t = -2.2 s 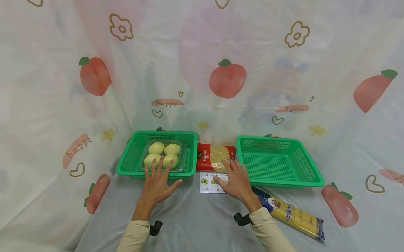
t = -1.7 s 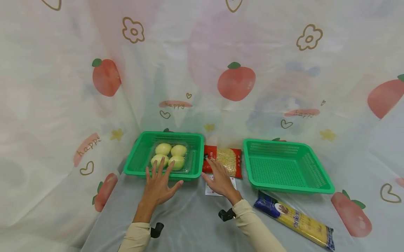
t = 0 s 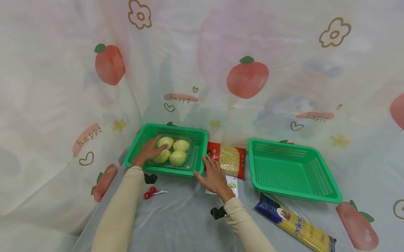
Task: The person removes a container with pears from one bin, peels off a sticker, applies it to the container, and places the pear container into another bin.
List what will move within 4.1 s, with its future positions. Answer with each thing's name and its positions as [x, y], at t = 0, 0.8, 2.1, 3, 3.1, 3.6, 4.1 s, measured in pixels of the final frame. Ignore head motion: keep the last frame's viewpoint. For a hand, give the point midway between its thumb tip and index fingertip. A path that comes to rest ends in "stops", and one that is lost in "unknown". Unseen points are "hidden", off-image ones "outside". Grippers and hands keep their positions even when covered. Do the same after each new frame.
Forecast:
clear plastic container of pears: [172, 151] [172, 152] [171, 147] [190, 202] [192, 210] [206, 212] [206, 212]
left hand: [163, 140] [160, 140] [152, 134] [169, 181] [173, 189] [188, 195] [189, 194]
right hand: [199, 165] [199, 166] [208, 168] [235, 184] stops

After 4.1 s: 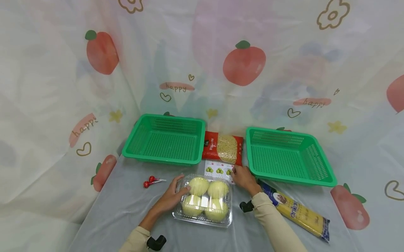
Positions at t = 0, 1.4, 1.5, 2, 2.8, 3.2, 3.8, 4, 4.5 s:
white pear label sticker: [229, 172] [203, 190] stops
left hand: [187, 182] [196, 181] [196, 182] [197, 185] [197, 184] [199, 183] [200, 181] [199, 180] [200, 184]
right hand: [233, 175] [208, 187] [208, 187] [207, 185] [209, 184] [209, 185] [210, 183] [206, 187] [208, 184]

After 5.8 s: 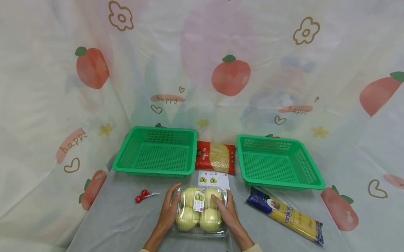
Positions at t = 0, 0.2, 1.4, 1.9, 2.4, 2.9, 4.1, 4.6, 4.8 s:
clear plastic container of pears: [200, 211] [203, 209] [254, 229] [269, 235] [281, 214] [287, 171] [271, 161] stops
white pear label sticker: [199, 201] [202, 200] [256, 220] [273, 227] [287, 205] [295, 162] [272, 153] stops
left hand: [179, 189] [181, 188] [233, 170] [246, 170] [246, 170] [246, 170] [247, 170] stops
right hand: [223, 193] [227, 191] [287, 219] [306, 230] [320, 205] [323, 167] [294, 152] [294, 156] unknown

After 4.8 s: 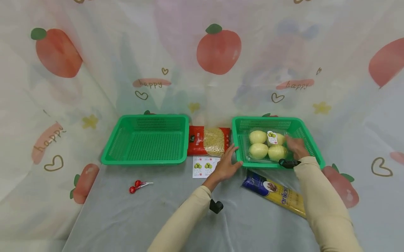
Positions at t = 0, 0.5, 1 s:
left hand: [242, 153] [242, 153] [224, 161]

